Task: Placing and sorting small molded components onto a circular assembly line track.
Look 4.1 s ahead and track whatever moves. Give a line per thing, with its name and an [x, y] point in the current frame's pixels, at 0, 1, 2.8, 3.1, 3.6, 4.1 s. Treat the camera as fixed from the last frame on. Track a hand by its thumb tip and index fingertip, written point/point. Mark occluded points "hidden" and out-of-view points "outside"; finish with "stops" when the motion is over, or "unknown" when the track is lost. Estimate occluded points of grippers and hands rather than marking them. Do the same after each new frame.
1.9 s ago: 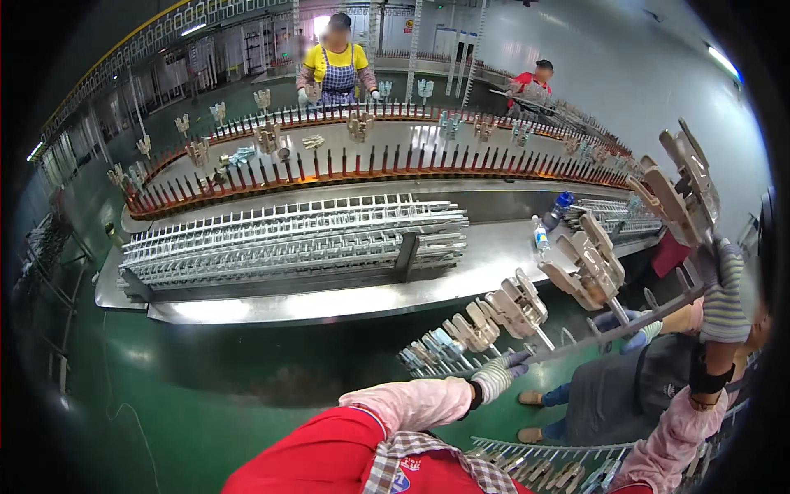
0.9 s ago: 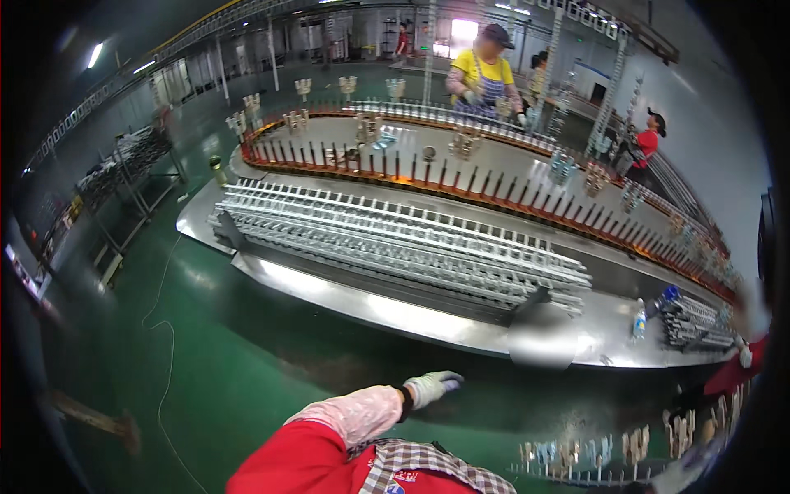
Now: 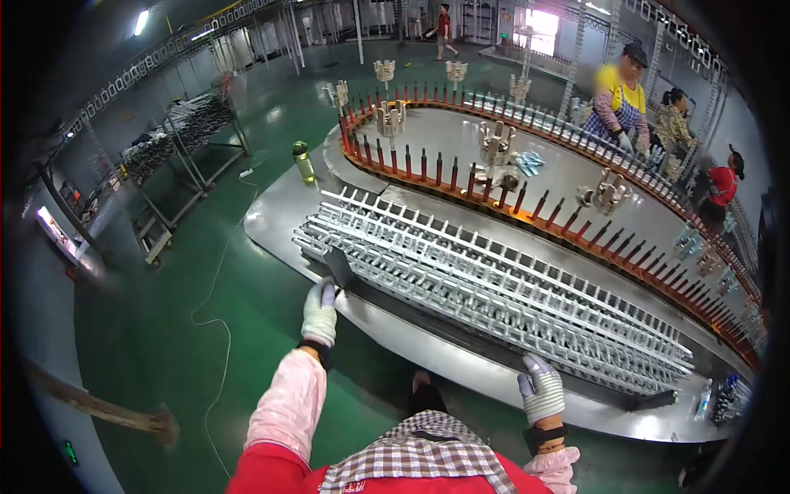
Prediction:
long metal rack with pegs: [475, 309] [475, 309] [568, 365] [585, 367] [621, 378] [644, 366]
left hand: [332, 286]/[333, 280] [348, 202]/[341, 200] [321, 272]/[317, 275] [353, 279]/[348, 270] [386, 288]/[386, 290] [639, 253]/[628, 251]
right hand: [523, 378]/[528, 361] [432, 347]/[443, 335] [607, 382]/[602, 379] [628, 385]/[621, 379] [664, 390]/[684, 384] [681, 373]/[684, 368]

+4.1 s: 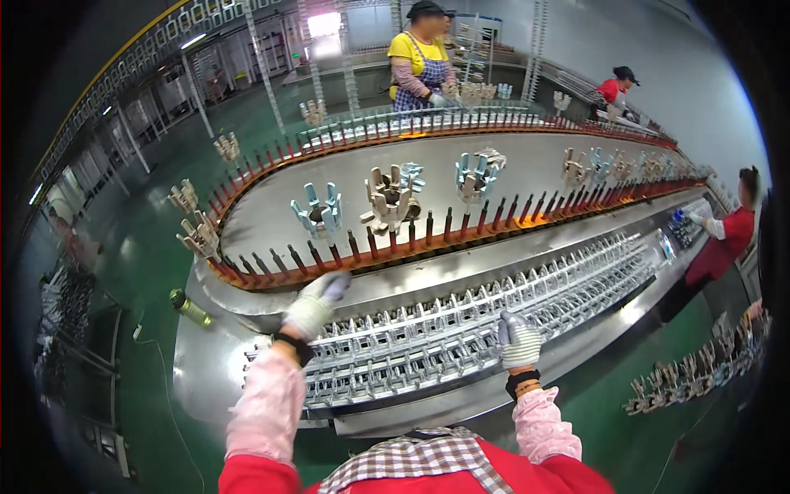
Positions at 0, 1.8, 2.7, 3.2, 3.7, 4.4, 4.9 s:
long metal rack with pegs: [457, 340] [514, 344] [494, 346] [470, 349] [519, 333] [542, 321] [524, 332]
ring fixture with beige parts: [390, 198] [323, 371] [309, 390] [309, 373] [308, 371] [314, 361] [297, 386]
ring fixture with light blue parts: [599, 164] [599, 164] [514, 161] [510, 184] [396, 351] [448, 348] [448, 348]
left hand: [343, 282]/[347, 278] [348, 399]/[350, 385] [360, 393]/[346, 391] [347, 386]/[339, 379] [350, 388]/[337, 377] [366, 379]/[353, 371] [363, 400]/[349, 399]
right hand: [505, 323]/[506, 317] [555, 301]/[556, 296] [493, 198]/[496, 193] [491, 250]/[484, 238] [417, 378]/[413, 372] [497, 359]/[482, 343] [580, 182]/[581, 177]

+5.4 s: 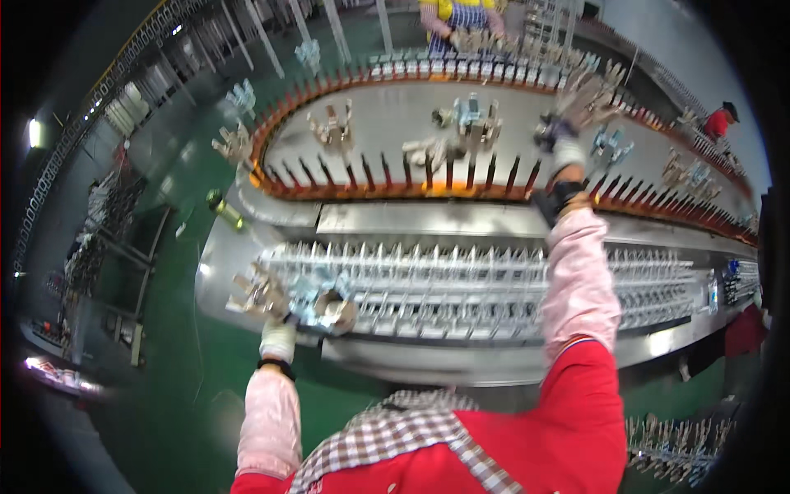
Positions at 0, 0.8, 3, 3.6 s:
long metal rack with pegs: [444, 319] [485, 325] [591, 311] [604, 306]
ring fixture with beige parts: [259, 296] [291, 294] stops
ring fixture with beige parts: [585, 96] [415, 296] [498, 321] [498, 321]
ring fixture with blue and beige parts: hidden hidden [616, 288] [595, 282]
left hand: [290, 323]/[283, 316] [297, 308]/[287, 300] [505, 336]/[507, 314] [507, 326]/[496, 310]
right hand: [533, 118]/[527, 122] [425, 324]/[426, 318] [588, 317]/[582, 310] [579, 313]/[576, 306]

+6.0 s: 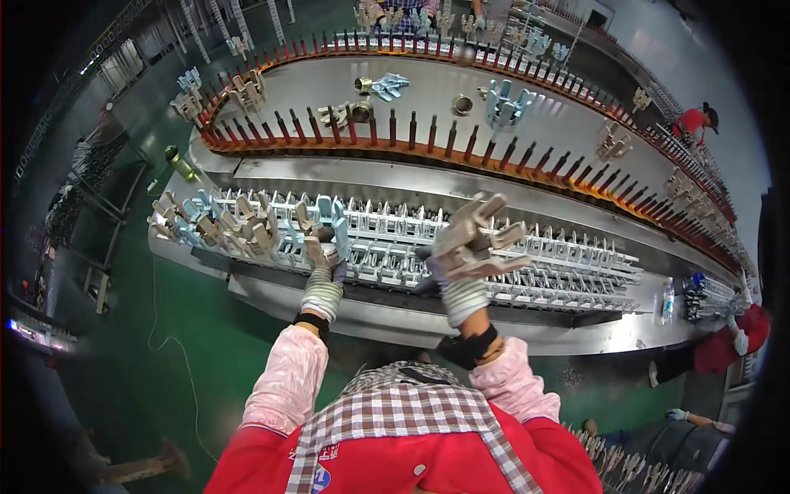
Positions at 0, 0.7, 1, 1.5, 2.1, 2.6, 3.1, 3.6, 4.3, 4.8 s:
long metal rack with pegs: [389, 269] [393, 272] [398, 272] [432, 280] [448, 304] [468, 289] [455, 292] [455, 280] [451, 309] [487, 321]
ring fixture with beige parts: [479, 241] [421, 251] [424, 252] [410, 278] stops
ring fixture with beige parts: hidden hidden hidden [681, 184] [637, 164] [622, 222] [513, 278] [511, 293] stops
left hand: [336, 266]/[324, 249] [347, 275]/[342, 265] [383, 317]/[364, 295] [397, 282]/[386, 269] [419, 297]/[414, 301] [448, 294]/[433, 281] [423, 301]/[420, 282] [418, 289]/[408, 275] [436, 311]/[426, 301] [480, 324]/[468, 316]
right hand: [433, 263]/[427, 251] [413, 286]/[412, 282] [415, 290]/[414, 284] [534, 264]/[529, 247] [611, 179]/[613, 178] [587, 260]/[584, 259] [513, 300]/[509, 299] [573, 319]/[559, 315] [672, 216]/[673, 216] [666, 198]/[663, 202]

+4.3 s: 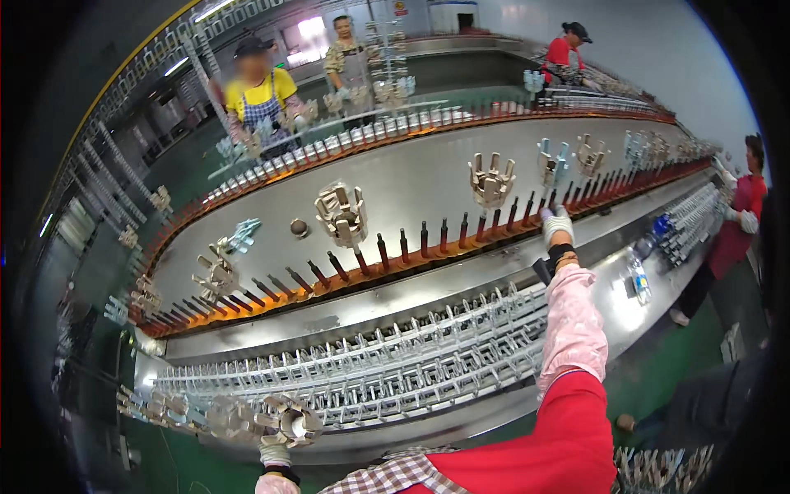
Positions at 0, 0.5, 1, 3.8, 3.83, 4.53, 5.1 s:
long metal rack with pegs: [296, 422] [306, 432] [305, 414] [369, 403] [382, 396] [392, 396] [391, 398]
ring fixture with light blue parts: [553, 163] [538, 170] [431, 316] [435, 378] stops
ring fixture with beige parts: hidden hidden hidden [564, 268] [566, 286] [503, 343] [524, 356]
left hand: [275, 427]/[270, 419] [292, 436]/[286, 431] [298, 428]/[294, 422] [376, 409]/[360, 397] [380, 403]/[365, 392] [395, 409]/[375, 402] [412, 417]/[386, 403]
right hand: [542, 210]/[549, 205] [528, 190]/[531, 196] [451, 338]/[450, 334] [559, 301]/[551, 293] [558, 320]/[549, 309] [511, 369]/[507, 366] [555, 367]/[543, 358]

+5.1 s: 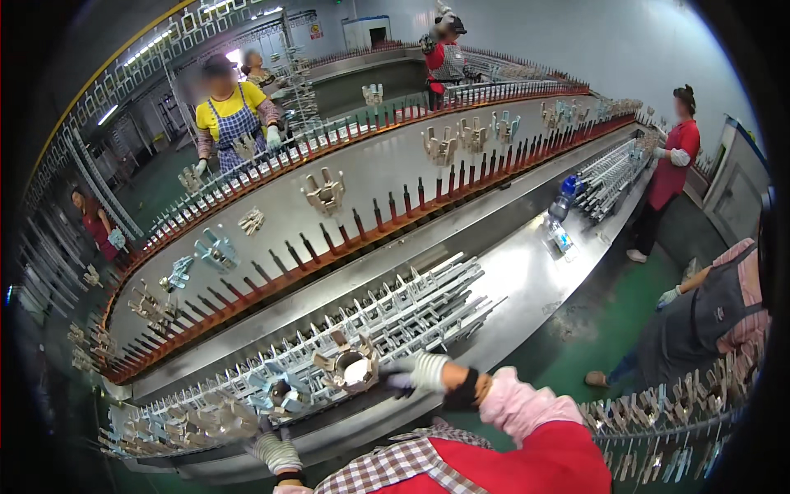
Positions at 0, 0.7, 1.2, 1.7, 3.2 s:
long metal rack with pegs: [265, 414] [280, 434] [307, 419] [327, 393] [502, 464]
ring fixture with light blue parts: [279, 390] [279, 390] [279, 390] [279, 390] [500, 462]
ring fixture with beige parts: [349, 364] [349, 364] [349, 364] [349, 364] [652, 378]
ring fixture with beige parts: [472, 136] [472, 136] [500, 118] [492, 280] [738, 313]
left hand: [288, 429]/[263, 418] [282, 429]/[270, 427] [307, 424]/[294, 423] [335, 403]/[320, 399] [448, 462]/[442, 450]
right hand: [393, 378]/[385, 369] [456, 176]/[461, 171] [464, 148]/[456, 149] [486, 311]/[483, 310] [680, 339]/[681, 319]

